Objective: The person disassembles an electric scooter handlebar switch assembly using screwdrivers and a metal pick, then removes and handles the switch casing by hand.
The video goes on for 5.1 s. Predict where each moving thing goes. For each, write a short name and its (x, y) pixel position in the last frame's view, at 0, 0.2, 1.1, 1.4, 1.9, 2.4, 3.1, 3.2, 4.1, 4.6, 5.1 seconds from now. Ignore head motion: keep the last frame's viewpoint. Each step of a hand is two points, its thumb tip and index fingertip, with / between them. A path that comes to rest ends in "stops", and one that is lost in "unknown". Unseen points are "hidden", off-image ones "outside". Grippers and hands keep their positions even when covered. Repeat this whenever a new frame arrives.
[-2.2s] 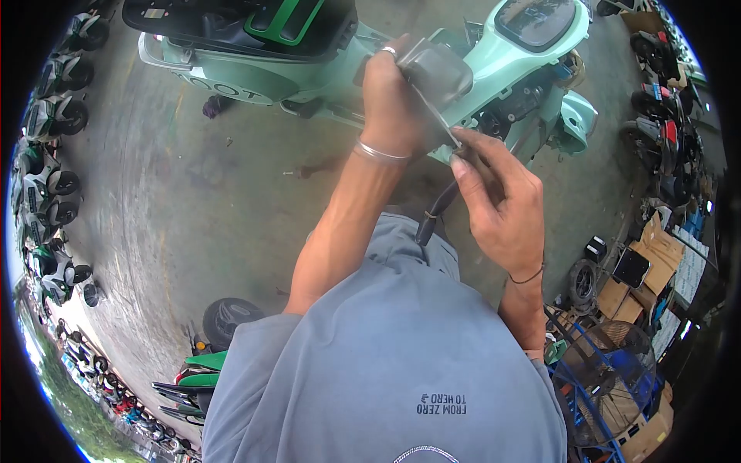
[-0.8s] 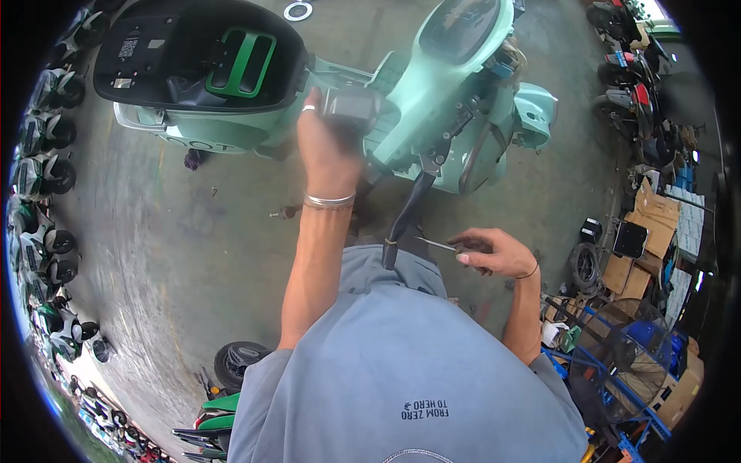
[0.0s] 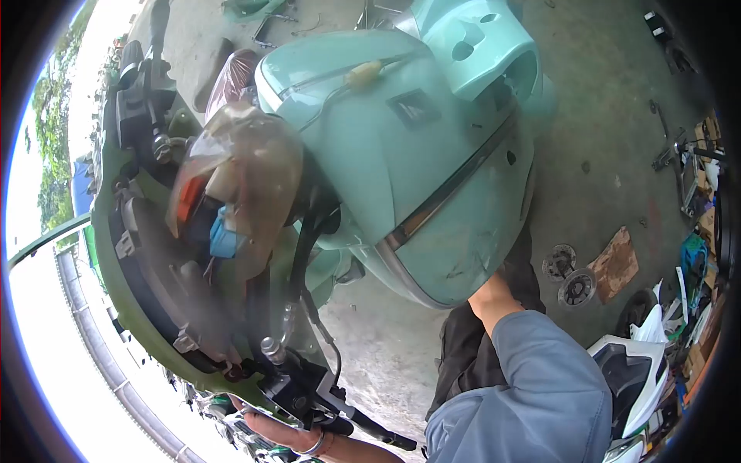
screwdriver: hidden hidden (645, 183) (660, 93) (526, 26) (406, 14) hidden hidden hidden hidden hidden
small metal parts tray: hidden hidden hidden hidden (369, 126) (369, 126) (369, 126) (372, 129) (386, 91) stops
left hand: (252, 405)/(238, 379) (238, 389)/(242, 362) (192, 394)/(206, 374) (110, 166)/(103, 240) (108, 165)/(118, 241) (138, 298)/(146, 342) (291, 262)/(288, 296) (296, 263)/(293, 296) (323, 271)/(320, 297) (322, 280)/(319, 304) (299, 281)/(295, 303)
right hand: (435, 234)/(439, 226) (430, 231)/(434, 225) (646, 171)/(642, 169) (657, 78)/(651, 78) (641, 62)/(644, 70) (405, 14)/(404, 17) (395, 122)/(389, 126) (398, 121)/(395, 124) (403, 104)/(395, 104) (405, 95)/(403, 97) (399, 106)/(401, 106)

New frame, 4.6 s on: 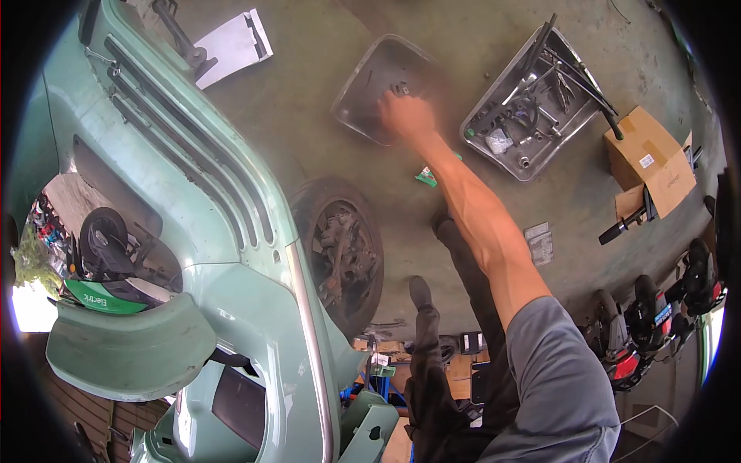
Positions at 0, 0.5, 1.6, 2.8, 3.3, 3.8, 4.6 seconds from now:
thin curved metal pick: hidden hidden hidden hidden (124, 357) (94, 201) hidden
cordless impact driver with socket extension: (160, 152) (160, 152) (160, 152) (160, 152) (160, 152) (160, 152) (110, 127)
right hand: (387, 113)/(388, 103) (369, 91)/(370, 91) (497, 430)/(508, 421) (153, 420)/(151, 412) (125, 362)/(130, 359) (88, 201)/(101, 209) (99, 142)/(102, 142)

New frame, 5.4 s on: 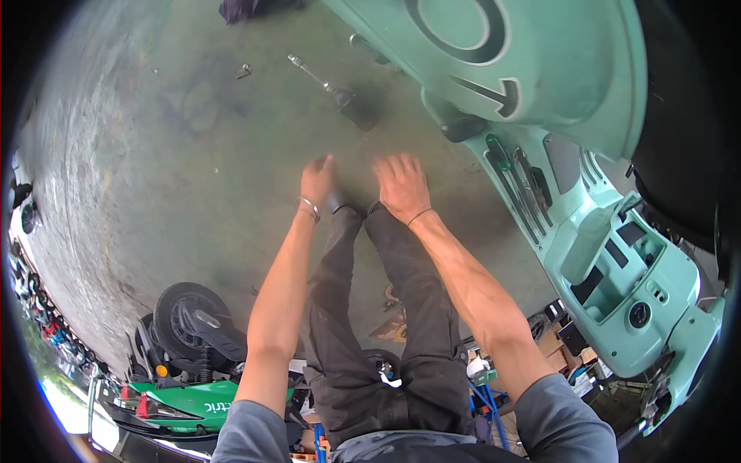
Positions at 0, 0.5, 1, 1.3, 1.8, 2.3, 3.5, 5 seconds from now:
silver handlebar switch casing: (656, 388) (656, 388) (656, 388) (648, 397) hidden (679, 384) (676, 399) hidden
left hand: (330, 156)/(326, 158) (290, 341)/(285, 312) (652, 417)/(670, 372) (638, 404)/(664, 388) unknown
right hand: (380, 171)/(381, 159) (523, 451)/(551, 441) unknown

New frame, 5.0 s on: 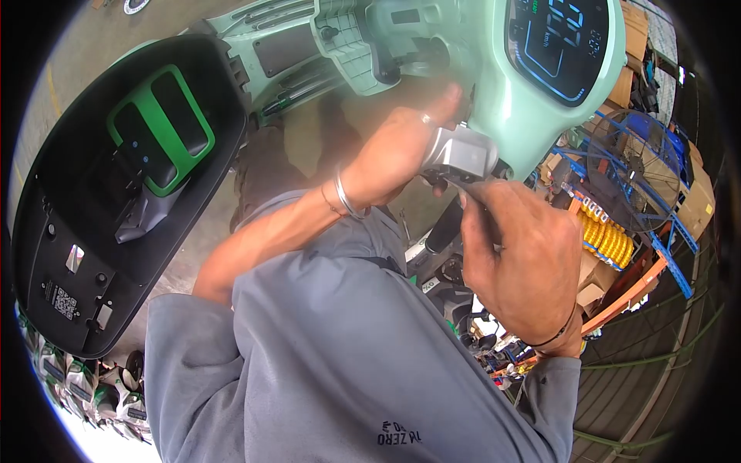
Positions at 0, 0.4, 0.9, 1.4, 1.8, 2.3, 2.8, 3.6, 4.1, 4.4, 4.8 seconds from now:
silver handlebar switch casing: (460, 155) (461, 156) (469, 160) (450, 150) (450, 155) (453, 161) (450, 159) (448, 157) (443, 151) stops
thin curved metal pick: (465, 192) (463, 194) (476, 198) (474, 188) (461, 190) (458, 192) (467, 197) (571, 174) (574, 153) (574, 146) (566, 140)
left hand: (453, 88)/(468, 156) (447, 93)/(463, 153) (466, 94)/(474, 151) (453, 97)/(470, 149) (459, 104)/(475, 153) (462, 112)/(469, 160) (460, 112)/(468, 161) (462, 109)/(469, 163) (454, 107)/(453, 152) stops
right hand: (471, 214)/(486, 212) (468, 220)/(476, 216) (492, 225)/(498, 213) (491, 211)/(498, 187) (480, 210)/(482, 187) (470, 207)/(480, 200) (480, 211)/(478, 191) (596, 214)/(551, 130) (595, 174)/(570, 116) (604, 174)/(571, 117) (599, 172)/(564, 110)

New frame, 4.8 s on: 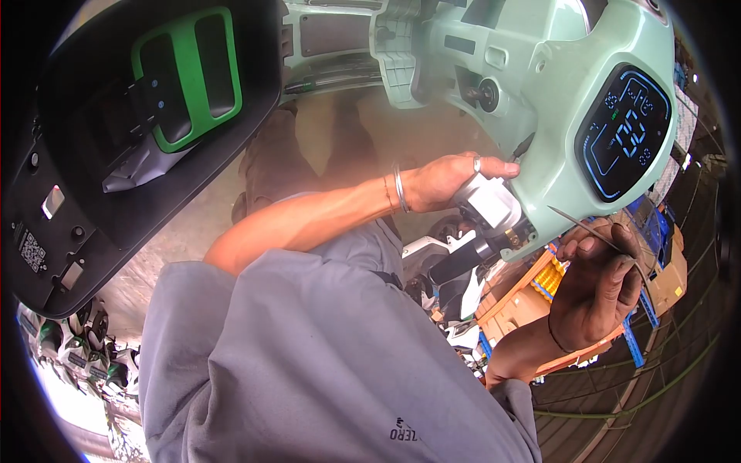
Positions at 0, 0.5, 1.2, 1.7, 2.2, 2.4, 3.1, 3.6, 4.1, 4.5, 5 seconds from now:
thin curved metal pick: (608, 243) (550, 256) (511, 255) (510, 254) (509, 254) (509, 251) (513, 256) (510, 256) (515, 247) (527, 259) (536, 247)
left hand: (510, 163)/(496, 202) (512, 166)/(500, 207) (515, 167)/(500, 208) (517, 166)/(503, 207) (514, 167)/(501, 207) (513, 168)/(503, 208) (512, 163)/(506, 207) (503, 167)/(509, 204) (498, 167)/(504, 203) (501, 149)/(510, 207) (493, 133)/(511, 206)
right hand: (623, 275)/(614, 220) (524, 252)/(543, 235) (501, 242)/(504, 234) unknown

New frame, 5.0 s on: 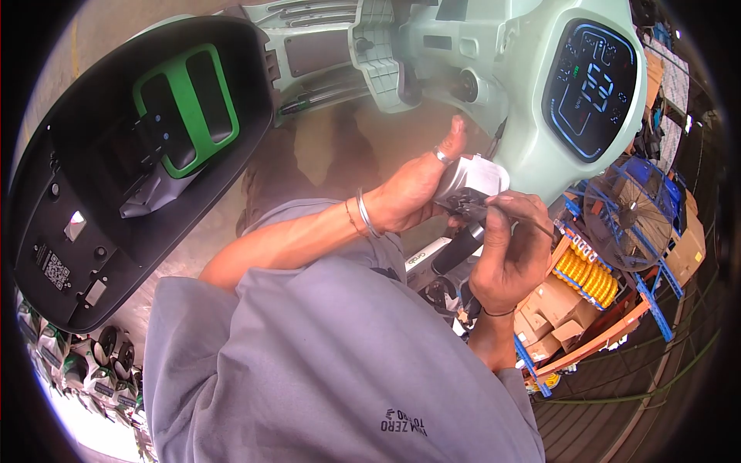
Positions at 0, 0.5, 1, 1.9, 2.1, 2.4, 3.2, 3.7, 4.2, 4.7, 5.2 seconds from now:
silver handlebar switch casing: (471, 186) (476, 192) (467, 175) (479, 189) (483, 192) (487, 180) (476, 181) (471, 178) (467, 180) (464, 175) (458, 177)
thin curved metal pick: (516, 216) (520, 222) (562, 230) hidden hidden hidden hidden hidden hidden hidden hidden
left hand: (456, 116)/(492, 183) (487, 150)/(493, 187) (472, 134)/(473, 157) (479, 156)/(484, 164) (484, 159)/(483, 167) (495, 172)/(484, 157) (467, 202)/(464, 153) (447, 199)/(466, 147) (445, 200)/(452, 151) (447, 203)/(439, 135) (422, 207)/(433, 165)
right hand: (489, 208)/(504, 196) (491, 210)/(502, 200) (561, 231)/(567, 205) (450, 197)/(503, 164) (461, 197)/(507, 170) (468, 190)/(502, 165) (475, 206)/(500, 168) (472, 197)/(506, 164) (478, 200)/(507, 165) (480, 205)/(495, 164) (487, 205)/(502, 167)

